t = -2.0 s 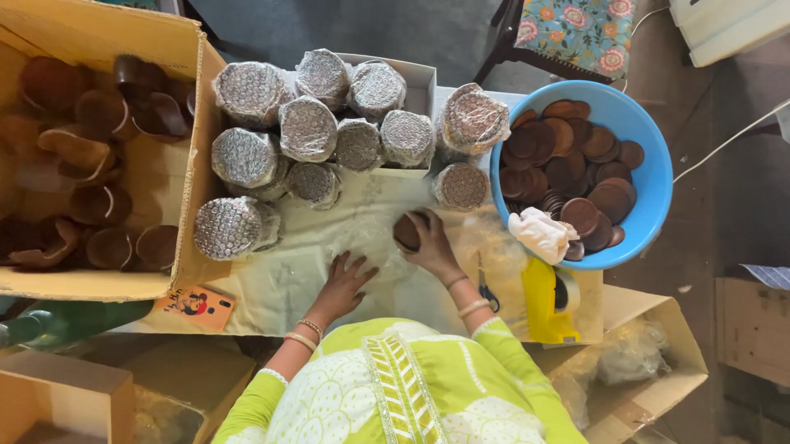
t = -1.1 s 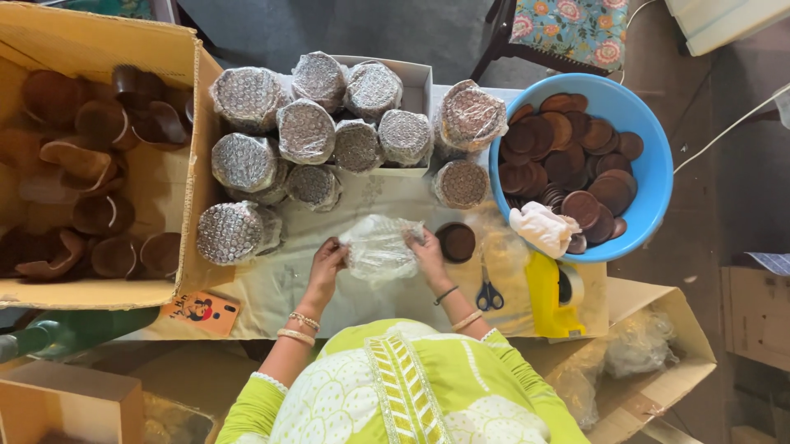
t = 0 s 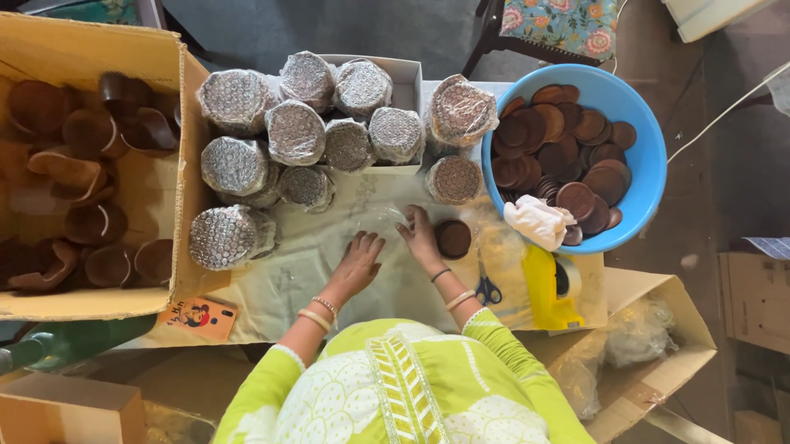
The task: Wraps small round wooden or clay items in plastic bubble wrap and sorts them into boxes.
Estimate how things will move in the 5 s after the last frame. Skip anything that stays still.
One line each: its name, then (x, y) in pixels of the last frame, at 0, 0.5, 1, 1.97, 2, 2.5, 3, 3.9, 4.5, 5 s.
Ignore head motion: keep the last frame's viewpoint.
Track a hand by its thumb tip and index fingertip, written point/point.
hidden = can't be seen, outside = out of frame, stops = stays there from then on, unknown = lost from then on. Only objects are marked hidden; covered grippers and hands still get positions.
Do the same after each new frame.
clear plastic wrap sheet: (380, 234) (379, 237) (380, 238) (374, 239) (374, 239) (375, 241) (383, 242) (380, 243) (379, 243) (376, 250)
left hand: (378, 267)/(383, 240) (365, 259)/(374, 243) (367, 272)/(376, 239) (361, 284)/(368, 273) (358, 283)/(365, 275) (370, 266)/(365, 267) (374, 281)/(378, 240) (364, 288)/(384, 244) (365, 292)/(369, 264) (366, 291)/(379, 253)
right hand: (395, 224)/(403, 213) (410, 244)/(406, 239) (408, 269)/(403, 264) (394, 265)/(392, 217) (394, 265)/(392, 218) (394, 257)/(393, 218) (413, 223)/(413, 219) (403, 225)/(400, 213) (406, 209)/(402, 208) (389, 234)/(381, 219)

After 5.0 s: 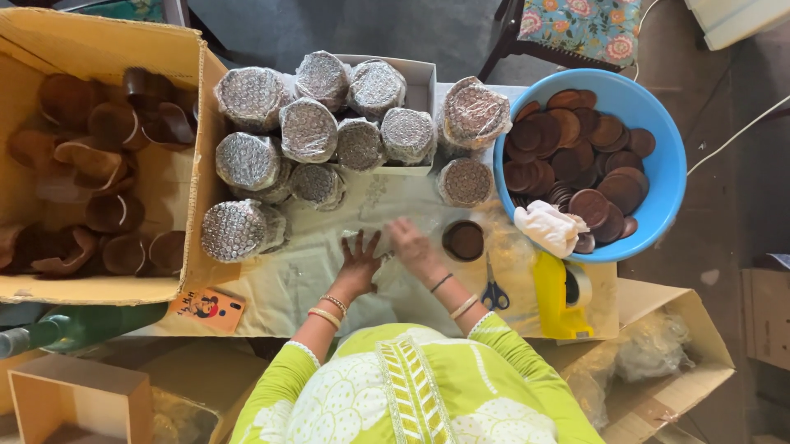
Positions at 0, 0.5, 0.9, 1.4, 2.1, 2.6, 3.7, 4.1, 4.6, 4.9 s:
left hand: (374, 291)/(389, 254) (370, 285)/(378, 240) (373, 286)/(387, 242) (364, 274)/(367, 245) (353, 237)/(339, 228) (344, 230)/(332, 230) (326, 226)/(325, 225) (330, 230)/(333, 226) (370, 283)/(367, 253) (348, 292)/(340, 247)
right hand: (399, 235)/(392, 220) (437, 286)/(434, 289) (385, 281)/(382, 274) (405, 276)/(407, 229) (410, 278)/(406, 228) (410, 279)/(406, 226) (413, 278)/(407, 227) (412, 280)/(407, 225) (409, 284)/(412, 231) (415, 290)/(417, 238)

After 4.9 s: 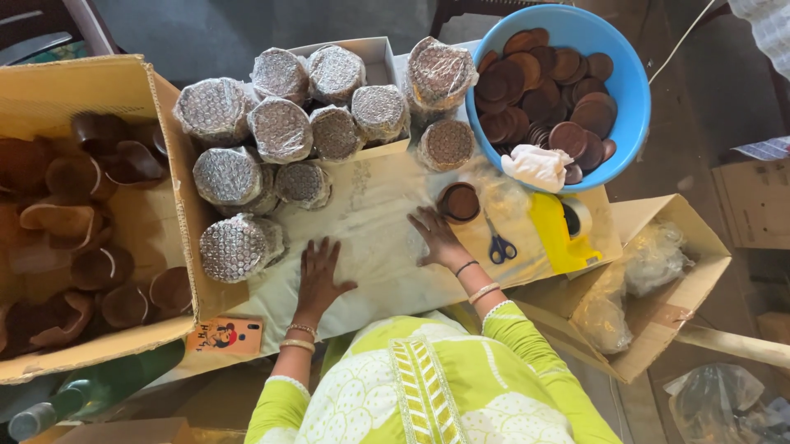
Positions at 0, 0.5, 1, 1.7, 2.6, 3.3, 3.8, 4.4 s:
round dark wooden coaster set in holder: (458, 202) (458, 202) (458, 202) (458, 202) (458, 202) (459, 204) (399, 227) (393, 236)
left hand: (355, 284)/(336, 242) (376, 280)/(377, 257) (393, 269)/(398, 254) (393, 272)/(397, 254) (396, 255)/(390, 238) (390, 255)/(402, 236) (397, 234)/(385, 212) (387, 244)/(374, 224)
right hand: (420, 266)/(409, 214) (419, 246)/(416, 216) (491, 345)/(491, 343) (498, 339)/(498, 339) (490, 249)/(491, 247) (461, 231)/(462, 179) (401, 246)/(394, 200) (398, 244)/(398, 221)

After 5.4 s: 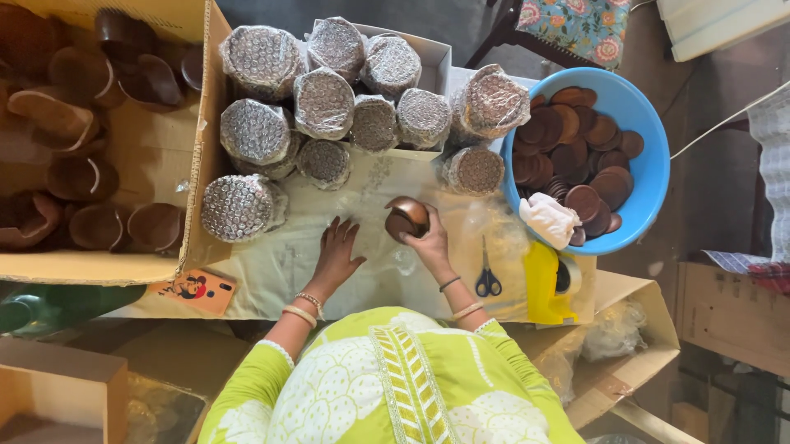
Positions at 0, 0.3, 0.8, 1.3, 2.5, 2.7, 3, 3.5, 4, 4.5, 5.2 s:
round dark wooden coaster set in holder: (407, 220) (383, 225) (382, 237) stops
clear plastic wrap sheet: (375, 247) (375, 247) (375, 247) (375, 247) (385, 238) (389, 236) (388, 234) (391, 234) (391, 233) (389, 233) (399, 237)
left hand: (363, 259)/(357, 225) (363, 262)/(359, 219) (358, 267)/(352, 222) (360, 250)/(358, 227) (368, 226)/(373, 213) (388, 216)/(393, 187) (385, 217)/(388, 211) (389, 249)/(398, 229) (386, 251)/(388, 228) (386, 250)/(384, 224) (376, 248)/(373, 230)
right hand: (401, 233)/(419, 203) (389, 241)/(383, 218) (391, 258)/(377, 242) (423, 233)/(435, 209) (390, 262)/(391, 251) (390, 262)/(392, 250) (389, 259)/(391, 252) (389, 263)/(390, 248) (395, 230)/(408, 205) (399, 231)/(404, 211) (435, 217)/(437, 207)

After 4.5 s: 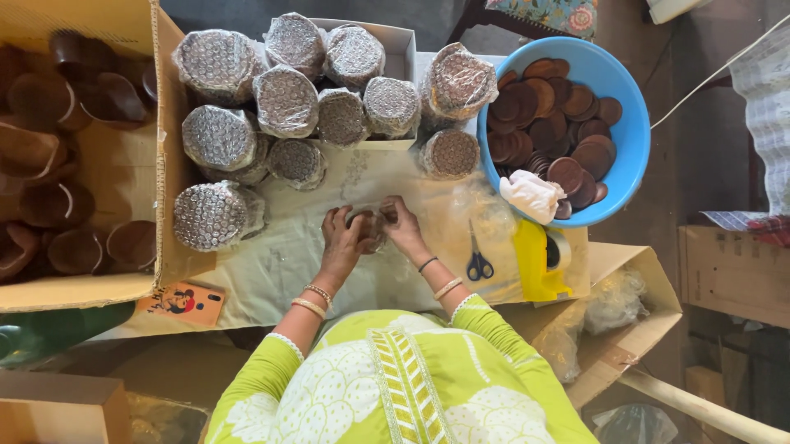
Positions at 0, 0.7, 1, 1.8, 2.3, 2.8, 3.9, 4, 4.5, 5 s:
left hand: (369, 242)/(365, 217) (359, 241)/(354, 223) (355, 240)/(345, 224) (356, 241)/(352, 213) (357, 241)/(352, 213) (359, 268)/(357, 259) (367, 243)/(365, 238) (366, 239)/(366, 236) (341, 255)/(338, 226) (356, 246)/(365, 242)
right hand: (382, 222)/(385, 202) (416, 204)/(416, 195) (386, 238)/(395, 219) (397, 256)/(394, 250) (370, 232)/(363, 225) (369, 229)/(365, 219) (368, 247)/(364, 218) (366, 245)/(364, 220) (379, 237)/(372, 228) (376, 236)/(373, 226)

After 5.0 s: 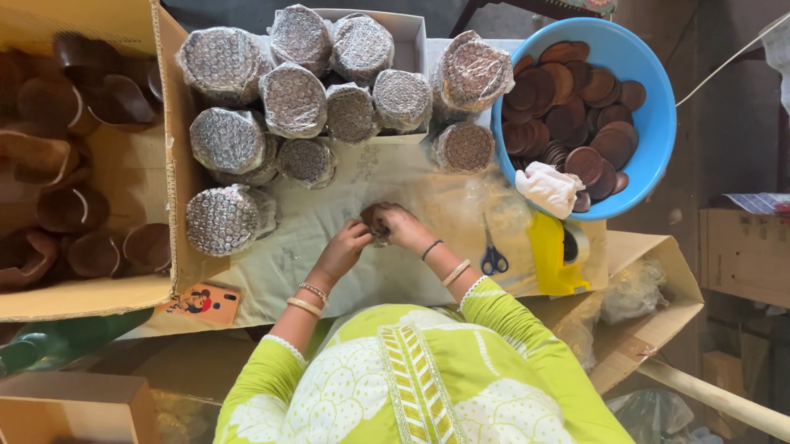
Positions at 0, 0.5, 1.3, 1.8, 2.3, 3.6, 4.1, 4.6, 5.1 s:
clear plastic wrap sheet: (378, 228) (377, 228) (377, 222) (385, 221) (381, 218) (370, 213) stops
left hand: (362, 244)/(371, 240) (371, 231)/(373, 226) (374, 243)/(380, 236) (374, 245)/(380, 235) (373, 244)/(380, 234) (371, 248)/(377, 236) (369, 247)/(378, 233) stops
right hand: (383, 232)/(380, 223) (382, 238)/(370, 214) (381, 231)/(377, 222) (412, 228)/(432, 203) (399, 232)/(398, 224) (383, 199)/(380, 178) (389, 201)/(385, 196) (384, 203)/(380, 199) (387, 197)/(382, 192)

